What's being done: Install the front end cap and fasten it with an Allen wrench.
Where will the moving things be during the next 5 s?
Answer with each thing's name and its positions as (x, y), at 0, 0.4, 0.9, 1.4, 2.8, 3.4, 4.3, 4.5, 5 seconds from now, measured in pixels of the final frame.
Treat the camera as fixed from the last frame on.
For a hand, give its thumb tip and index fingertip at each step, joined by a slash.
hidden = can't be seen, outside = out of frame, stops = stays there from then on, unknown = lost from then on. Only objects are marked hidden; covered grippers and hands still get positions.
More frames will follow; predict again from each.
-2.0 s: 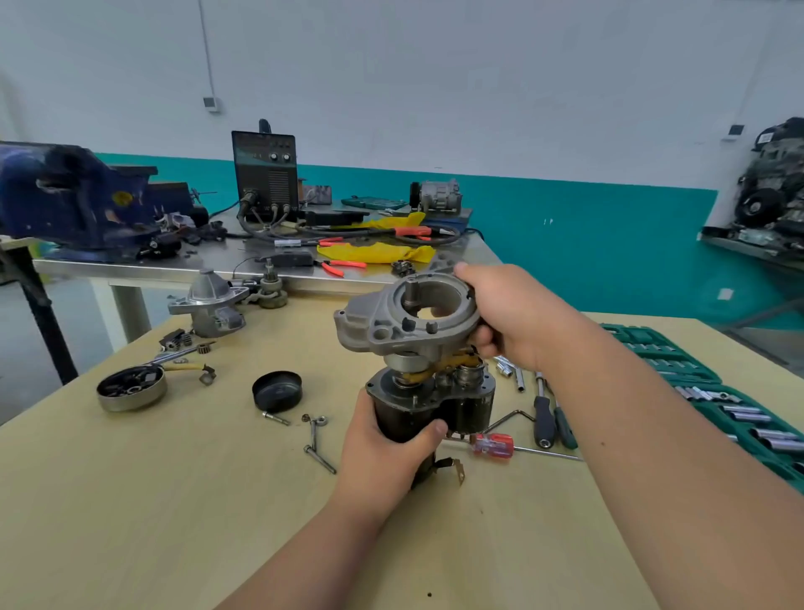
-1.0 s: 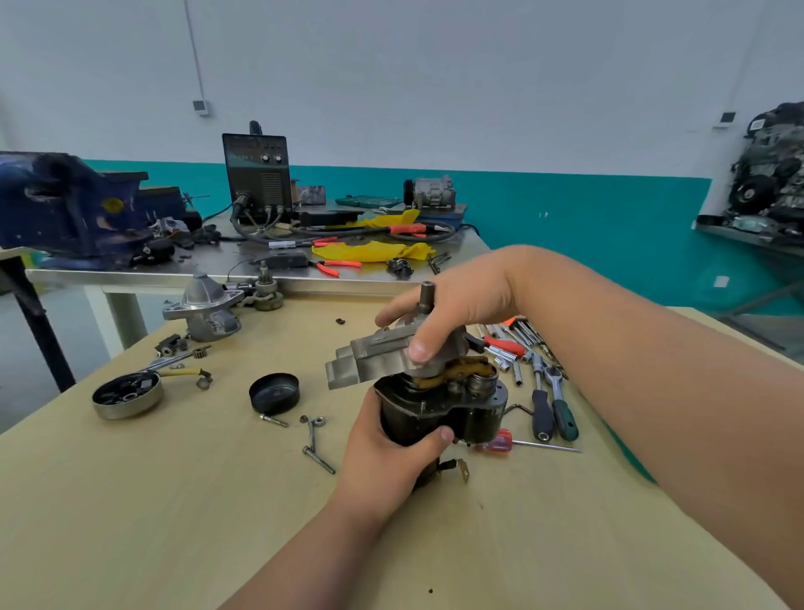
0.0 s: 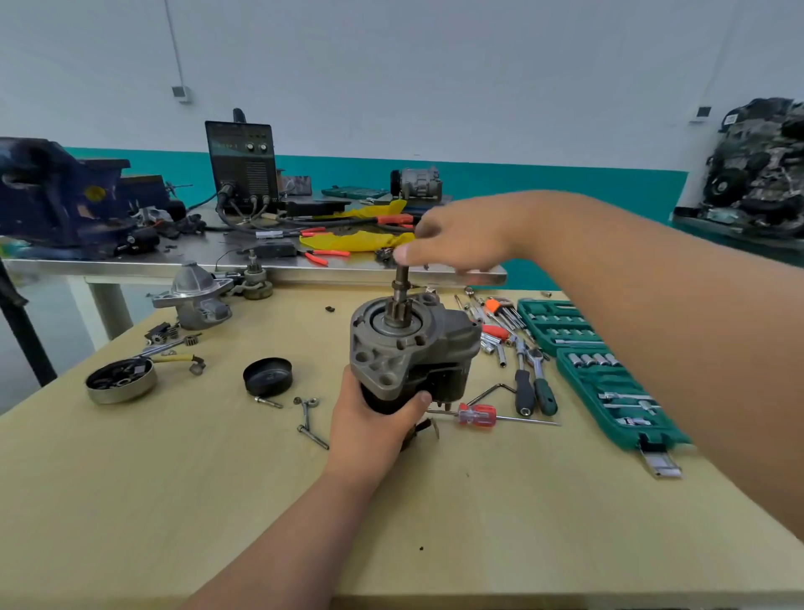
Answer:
gray metal front end cap: (408, 342) (405, 347) (410, 341) (414, 341) (421, 359) (289, 318) (261, 345) (340, 344) (390, 372)
black starter motor body: (402, 394) (407, 399) (410, 401) (409, 401) (413, 416) (310, 376) (268, 408) (341, 405) (411, 420)
silver socket-head bolt: (313, 438) (313, 438) (313, 438) (313, 438) (313, 438) (330, 388) (359, 301) (346, 286) (432, 342)
left hand: (427, 394)/(392, 359) (433, 398)/(415, 353) (433, 402)/(420, 366) (433, 404)/(413, 367) (436, 412)/(420, 362) (334, 360)/(311, 346) (295, 392)/(268, 353) (366, 396)/(339, 355) (433, 414)/(414, 362)
right hand: (384, 247)/(413, 238) (395, 340)/(389, 294) (417, 354)/(397, 298) (417, 357)/(393, 305) (451, 294)/(415, 310) (417, 373)/(409, 382) (366, 291)/(361, 286) (361, 265)/(349, 251) (403, 331)/(404, 333)

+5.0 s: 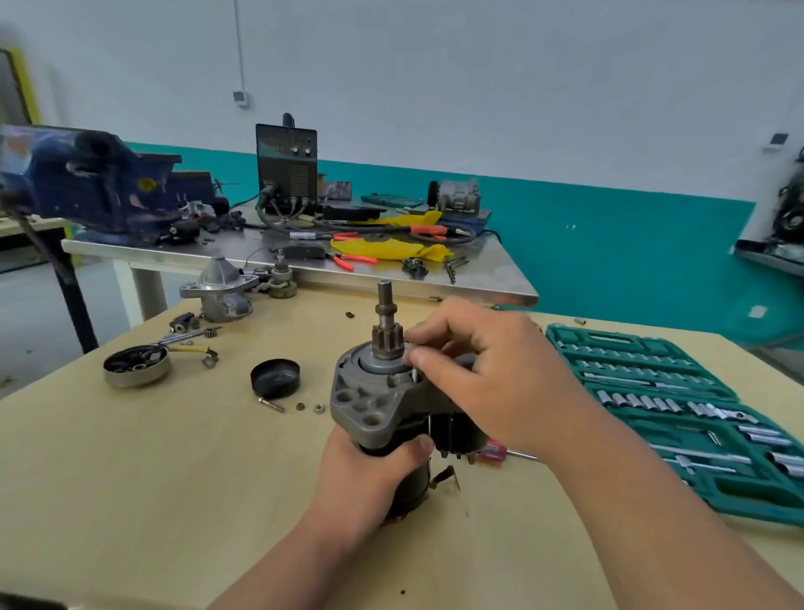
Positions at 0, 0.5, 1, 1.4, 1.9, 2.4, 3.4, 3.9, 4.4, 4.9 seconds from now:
gray metal front end cap: (392, 390) (410, 379) (394, 362) (399, 370) (423, 388) (436, 387) (404, 369) (405, 372) (408, 374) (399, 370)
black starter motor body: (406, 447) (407, 444) (394, 428) (394, 436) (411, 451) (417, 449) (393, 441) stops
black Allen wrench: (501, 422) (501, 422) (501, 422) (492, 403) (426, 362) (549, 428) (462, 321) (383, 298) (388, 298) (369, 289)
silver socket-head bolt: (416, 371) (425, 389) (395, 356) (400, 361) (446, 388) (449, 390) (396, 367) (394, 365) (398, 363) (386, 360)
left hand: (431, 444)/(416, 383) (434, 443)/(414, 390) (417, 422)/(391, 397) (415, 432)/(404, 400) (442, 457)/(423, 396) (441, 458)/(424, 400) (413, 435)/(409, 408) (413, 437)/(407, 405) (415, 443)/(408, 408) (409, 439)/(403, 406)
right hand: (403, 350)/(399, 353) (424, 355)/(417, 363) (516, 394)/(522, 399) (499, 402)/(497, 401) (474, 354)/(467, 319) (552, 404)/(561, 363) (494, 239)/(458, 258) (408, 234)/(389, 264) (417, 230)/(397, 260) (388, 271)/(392, 287)

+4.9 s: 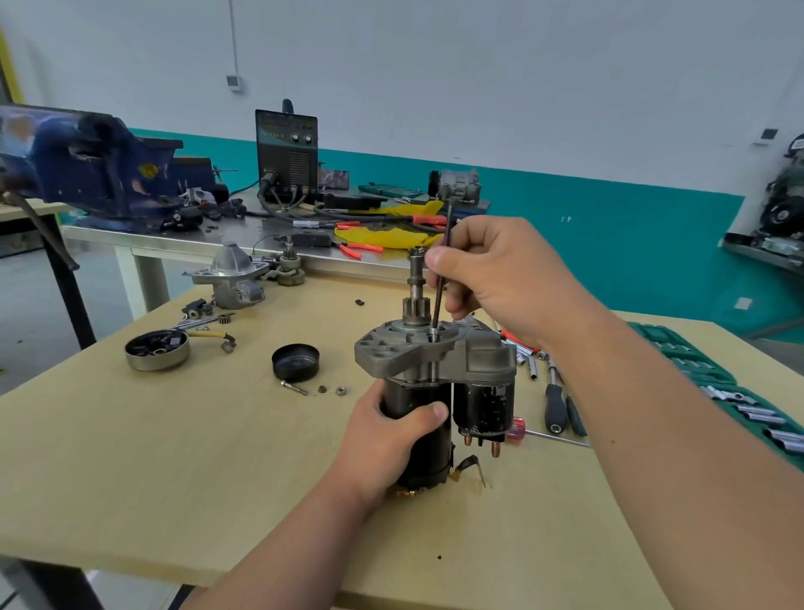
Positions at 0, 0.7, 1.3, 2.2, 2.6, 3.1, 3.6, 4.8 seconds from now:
black Allen wrench: (443, 264) (447, 265) (450, 266) (456, 269) (461, 269) (455, 265) (456, 271) (455, 276)
right hand: (426, 254)/(432, 269) (431, 262)/(436, 273) (442, 277)/(425, 276) (445, 279)/(442, 288) (449, 286)/(436, 292) (444, 286)/(431, 297) (444, 292)/(435, 302) (437, 288)/(428, 290)

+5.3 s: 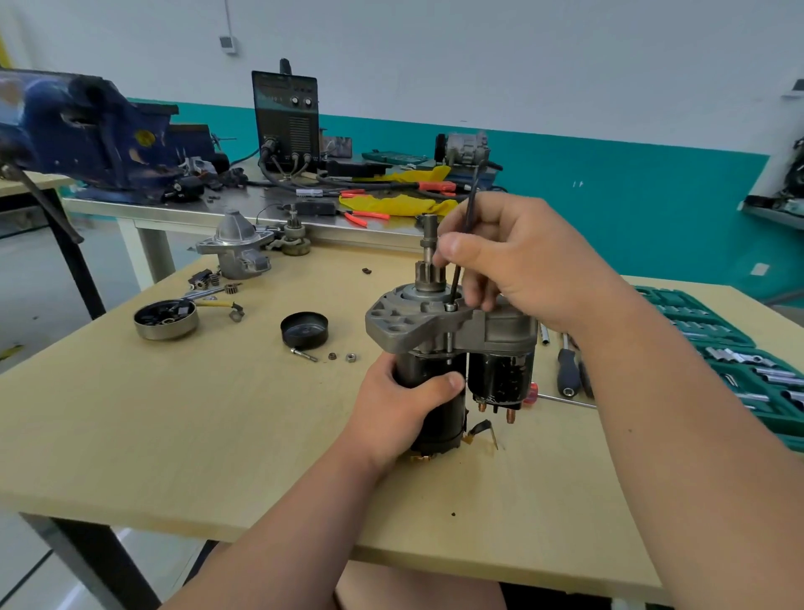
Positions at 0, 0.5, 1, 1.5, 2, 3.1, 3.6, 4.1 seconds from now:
black Allen wrench: (466, 226) (457, 224) (458, 229) (469, 228) (477, 234) (459, 235) (464, 233) (469, 246)
right hand: (436, 241)/(441, 244) (427, 239)/(457, 252) (423, 243)/(467, 255) (450, 252)/(443, 249) (438, 242)/(443, 247) (422, 255)/(466, 261) (438, 255)/(433, 258) (460, 259)/(446, 271)

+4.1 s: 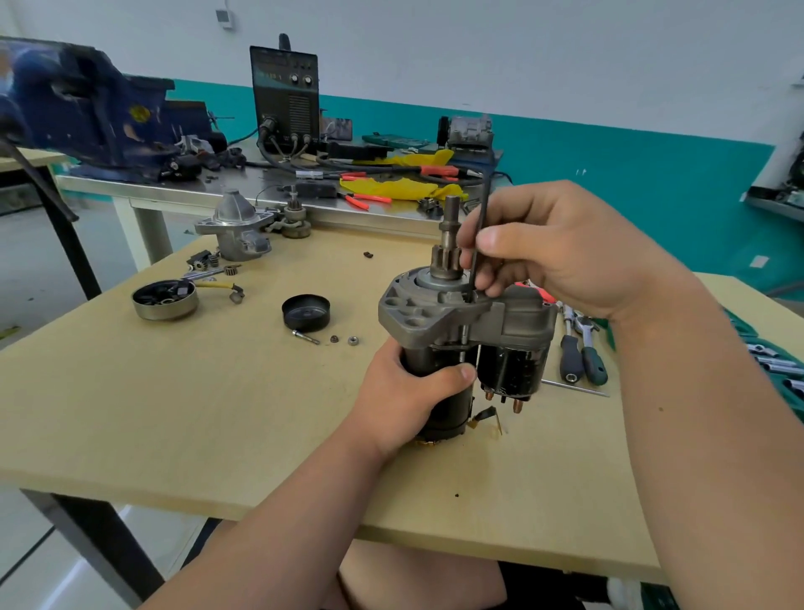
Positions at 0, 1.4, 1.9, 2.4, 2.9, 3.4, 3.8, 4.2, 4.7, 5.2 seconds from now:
gray metal front end cap: (459, 312) (455, 311) (455, 309) (448, 304) (446, 303) (447, 304) (446, 303) (450, 306) (435, 295) (444, 303)
black Allen wrench: (481, 224) (499, 217) (473, 213) (481, 213) (478, 213) (460, 208) (462, 215) (462, 214) (466, 207) (548, 193)
silver socket-head bolt: (469, 302) (465, 302) (465, 301) (456, 293) (453, 292) (455, 294) (455, 294) (458, 297) (442, 282) (450, 293)
left hand: (470, 374)/(456, 339) (469, 373)/(459, 341) (472, 373)/(453, 341) (470, 368)/(455, 332) (469, 363)/(453, 330) (470, 364)/(456, 332) (470, 366)/(454, 334) (469, 370)/(453, 336) (463, 360)/(440, 329) (470, 372)/(444, 336)
right hand: (471, 238)/(457, 249) (466, 234)/(456, 236) (440, 237)/(440, 237) (445, 234)/(472, 258) (459, 234)/(448, 241) (445, 228)/(441, 230) (441, 228)/(463, 237) (434, 238)/(443, 242) (453, 225)/(440, 235) (533, 203)/(510, 191)

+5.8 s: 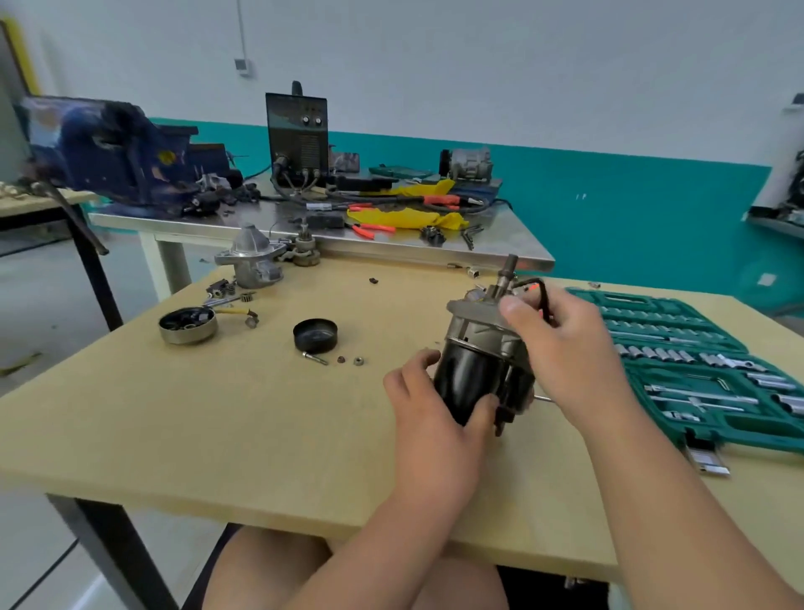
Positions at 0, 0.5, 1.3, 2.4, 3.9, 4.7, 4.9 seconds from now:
gray metal front end cap: (487, 321) (462, 343) (330, 317) (365, 328) (430, 329) stops
black starter motor body: (470, 377) (446, 425) (329, 386) (360, 400) (418, 402) stops
black Allen wrench: (543, 296) (549, 308) (442, 354) (425, 299) (524, 253) (476, 260) (465, 261)
left hand: (489, 399)/(445, 355) (410, 315)/(430, 338) (345, 358)/(288, 285) (403, 381)/(330, 293) (393, 315)/(395, 289) (394, 314)/(401, 289) (394, 309)/(400, 286)
right hand: (512, 293)/(500, 303) (511, 314)/(504, 324) (443, 368)/(424, 361) (414, 312)/(405, 317) (512, 236)/(479, 242) (462, 240)/(450, 239) (431, 236)/(478, 259)

